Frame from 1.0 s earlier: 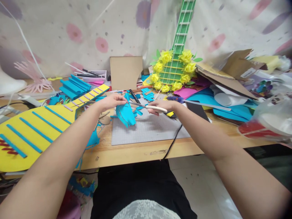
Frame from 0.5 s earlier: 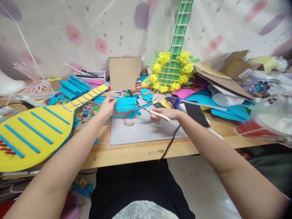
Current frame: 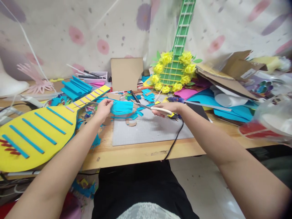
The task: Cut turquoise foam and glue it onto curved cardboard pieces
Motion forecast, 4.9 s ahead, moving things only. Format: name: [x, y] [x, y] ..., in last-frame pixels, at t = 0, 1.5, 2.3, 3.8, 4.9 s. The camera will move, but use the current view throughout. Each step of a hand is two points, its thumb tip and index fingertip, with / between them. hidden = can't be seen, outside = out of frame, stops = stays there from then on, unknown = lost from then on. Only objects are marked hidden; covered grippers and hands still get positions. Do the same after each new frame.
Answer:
white-handled scissors: [153, 108] [144, 111] [143, 110] [144, 110] [150, 112]
curved cardboard piece with turquoise foam: [122, 108] [131, 112] [133, 113] [134, 112] [130, 117]
left hand: [114, 101]/[114, 102] [126, 106]/[123, 106] [129, 107]/[126, 106] [131, 106]/[123, 105] [130, 107]/[129, 103]
right hand: [151, 115]/[155, 115] [143, 116]/[150, 117] [143, 115]/[152, 117] [141, 115]/[150, 115] [149, 118]/[153, 118]

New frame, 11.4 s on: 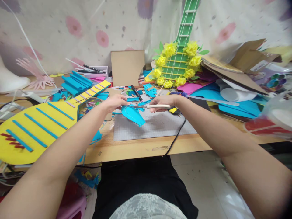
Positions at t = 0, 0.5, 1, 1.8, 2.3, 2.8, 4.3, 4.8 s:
white-handled scissors: [150, 106] [151, 106] [153, 105] [140, 95] [139, 93] [142, 94] [150, 104] [153, 104]
curved cardboard piece with turquoise foam: [133, 115] [132, 115] [132, 114] [134, 111] [124, 99] [129, 94] [124, 106] [126, 107]
right hand: [148, 113]/[155, 112] [148, 112]/[155, 112] [151, 111]/[158, 111] [134, 108]/[137, 103] [132, 103]/[137, 98] [132, 101]/[138, 99] [151, 108]/[154, 113] [154, 109]/[157, 112]

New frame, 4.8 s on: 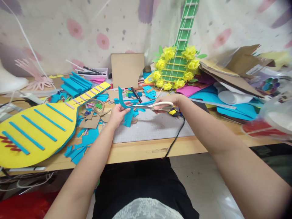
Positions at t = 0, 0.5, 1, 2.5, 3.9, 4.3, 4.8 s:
white-handled scissors: [153, 106] [154, 104] [140, 97] [137, 97] [144, 95] [140, 97] [142, 95]
curved cardboard piece with turquoise foam: [126, 109] [124, 106] [129, 109] [130, 112] [136, 110] stops
left hand: [132, 109]/[131, 102] [130, 107]/[128, 101] [128, 105]/[130, 100] [128, 103]/[128, 104] [129, 111]/[131, 104] [129, 107]/[131, 108] [129, 107]/[130, 106]
right hand: [154, 111]/[157, 114] [155, 108]/[156, 111] [128, 106]/[134, 101] [128, 107]/[134, 102] [135, 106]/[138, 101] [134, 110]/[136, 104] [133, 104]/[139, 100]

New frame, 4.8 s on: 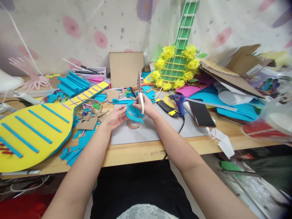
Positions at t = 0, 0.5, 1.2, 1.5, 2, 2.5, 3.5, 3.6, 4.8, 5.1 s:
white-handled scissors: [141, 96] [148, 114] [152, 116] [155, 114] [155, 113] [155, 112] [154, 110] [154, 110] stops
curved cardboard piece with turquoise foam: [133, 113] [126, 99] [131, 104] [132, 107] [133, 107] [134, 108] [133, 107] stops
left hand: [127, 108]/[128, 107] [120, 103]/[118, 101] [128, 111]/[126, 107] [130, 113]/[128, 109] stops
right hand: [131, 105]/[137, 100] [143, 115]/[150, 115] [147, 120]/[153, 117] [151, 119]/[157, 115] [151, 117]/[158, 113] [152, 115]/[159, 112] [149, 115]/[155, 112] [149, 115]/[155, 111] [148, 114]/[154, 110] [148, 113]/[155, 109]

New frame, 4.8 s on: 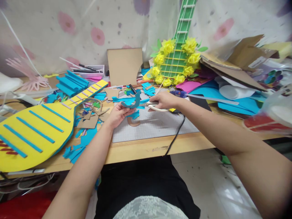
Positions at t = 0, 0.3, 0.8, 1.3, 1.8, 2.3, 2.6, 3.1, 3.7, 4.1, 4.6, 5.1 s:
white-handled scissors: [152, 106] [152, 106] [152, 106] [151, 107] [151, 107] [149, 107] [148, 103] [144, 101] [156, 103] stops
curved cardboard piece with turquoise foam: [133, 102] [133, 103] [132, 102] [131, 101] [131, 101] [129, 99] [129, 98] [127, 98] [128, 103] [129, 102] [128, 102] [127, 102]
left hand: [131, 109]/[129, 105] [131, 109]/[130, 105] [131, 108]/[130, 105] [131, 108]/[130, 105] [131, 108]/[129, 105] [130, 107]/[129, 105] [129, 106]/[127, 103] [125, 104]/[121, 103] [125, 104]/[123, 101] [130, 107]/[130, 104] [125, 102]/[126, 103] [126, 103]/[124, 101]
right hand: [148, 111]/[154, 107] [149, 110]/[155, 106] [148, 110]/[156, 105] [147, 111]/[154, 107] [146, 113]/[152, 109] [144, 111]/[151, 108] [144, 105]/[150, 105] [147, 104]/[147, 99] [135, 103]/[136, 102] [134, 103]/[135, 99] [135, 99]/[136, 98] [132, 101]/[134, 99]

